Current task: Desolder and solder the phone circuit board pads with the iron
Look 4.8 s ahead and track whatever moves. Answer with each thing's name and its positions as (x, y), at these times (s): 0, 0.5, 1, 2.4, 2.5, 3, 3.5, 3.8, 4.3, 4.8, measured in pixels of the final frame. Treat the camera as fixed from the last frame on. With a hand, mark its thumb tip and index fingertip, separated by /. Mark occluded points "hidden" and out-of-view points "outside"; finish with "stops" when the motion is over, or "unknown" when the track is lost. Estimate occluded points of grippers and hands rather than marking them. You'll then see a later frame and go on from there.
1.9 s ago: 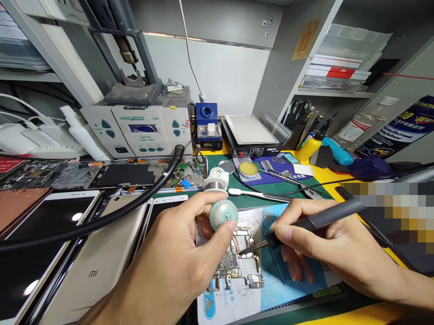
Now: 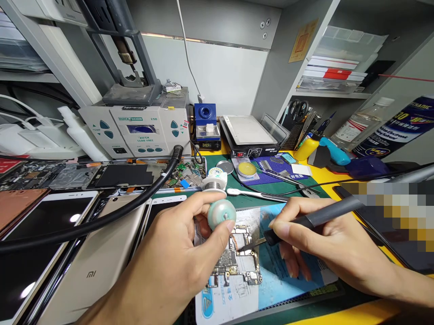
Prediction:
dark gray soldering iron: (307, 221) (307, 221) (308, 221) (336, 268) (334, 269) (335, 282) (338, 269) (339, 261) (337, 269) (335, 279)
right hand: (266, 230)/(284, 243) (265, 228)/(285, 245) (264, 233)/(283, 243) (287, 259)/(289, 269) (286, 262)/(287, 271) (294, 270)/(286, 279) (294, 257)/(291, 267) (295, 254)/(295, 260) (292, 257)/(291, 267) (294, 274)/(289, 281)

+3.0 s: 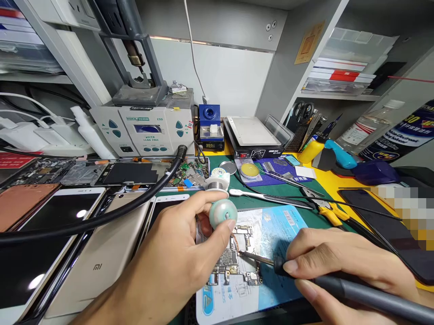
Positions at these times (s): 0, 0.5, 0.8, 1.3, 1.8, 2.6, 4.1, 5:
green desoldering wick spool: (223, 215) (222, 213) (220, 210) (224, 213) (225, 212) (223, 212) (219, 206) (241, 150)
dark gray soldering iron: (337, 286) (341, 273) (341, 265) (339, 272) (338, 283) (336, 275) (345, 263) (385, 186)
left hand: (231, 215)/(232, 205) (233, 217)/(232, 204) (231, 217)/(226, 201) (232, 219)/(231, 202) (234, 214)/(233, 197) (232, 216)/(232, 204) (233, 210)/(224, 195) (252, 150)/(243, 144)
right hand: (296, 273)/(287, 281) (296, 260)/(292, 268) (297, 256)/(297, 262) (294, 260)/(292, 269) (296, 276)/(290, 282) (295, 262)/(292, 277) (292, 251)/(293, 263) (328, 169)/(325, 177)

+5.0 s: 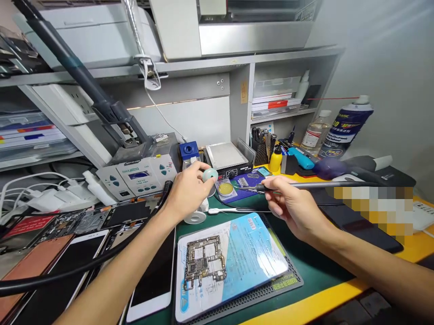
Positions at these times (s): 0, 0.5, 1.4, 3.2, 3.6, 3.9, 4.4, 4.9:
green desoldering wick spool: (210, 176) (217, 176) (219, 181) hidden (218, 179) stops
left hand: (217, 175)/(212, 170) (224, 176)/(218, 170) (226, 182)/(221, 175) unknown
right hand: (262, 181)/(267, 186) (268, 178)/(270, 183) (268, 176)/(274, 184) (267, 170)/(276, 181) (267, 168)/(274, 180) (267, 168)/(274, 180) (268, 167)/(274, 180) (268, 171)/(277, 180)

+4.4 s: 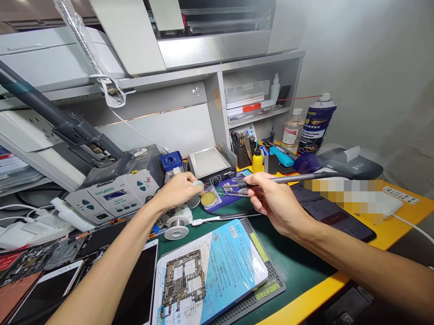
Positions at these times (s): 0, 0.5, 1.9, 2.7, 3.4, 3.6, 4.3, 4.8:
green desoldering wick spool: (198, 186) (200, 189) (199, 189) (199, 193) (200, 196) (199, 195) (198, 193) (197, 190)

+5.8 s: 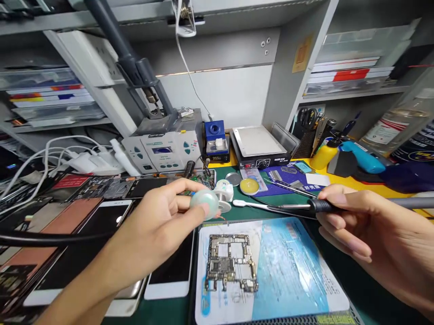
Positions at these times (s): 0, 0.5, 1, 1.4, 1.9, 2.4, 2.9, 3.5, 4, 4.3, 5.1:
green desoldering wick spool: (204, 204) (212, 227) (215, 230) stops
dark gray soldering iron: (370, 205) (344, 222) (332, 272) (322, 289) (324, 301) (324, 319) (326, 321) (329, 318) (325, 317) (327, 318) (329, 319)
left hand: (216, 203)/(211, 200) (224, 231)/(219, 216) (228, 231)/(228, 219) (229, 232)/(232, 222) (230, 232)/(231, 223) (230, 235)/(231, 223) (227, 232)/(231, 219) (229, 233)/(230, 221) (227, 235)/(229, 228) (228, 233)/(228, 229) (222, 231)/(225, 230)
right hand: (321, 191)/(324, 203) (306, 223)/(307, 228) (294, 261)/(286, 268) (292, 267)/(276, 283) (286, 280)/(271, 294) (291, 293)/(273, 297) (289, 287)/(268, 299) (291, 289)/(270, 303) (288, 288)/(267, 304) (287, 286)/(264, 301) (288, 284)/(267, 302)

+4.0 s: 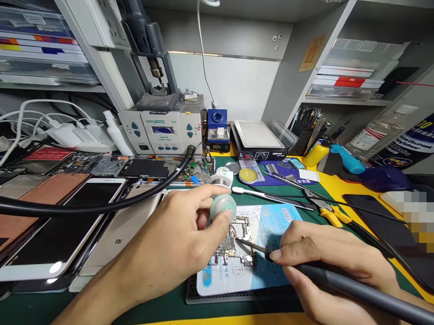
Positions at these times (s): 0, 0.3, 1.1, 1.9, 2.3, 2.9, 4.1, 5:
left hand: (233, 212)/(233, 209) (235, 210)/(232, 209) (228, 210)/(229, 210) (229, 210)/(229, 207) (228, 210)/(229, 208) (231, 212)/(231, 206) (231, 210)/(231, 207) (245, 217)/(240, 203)

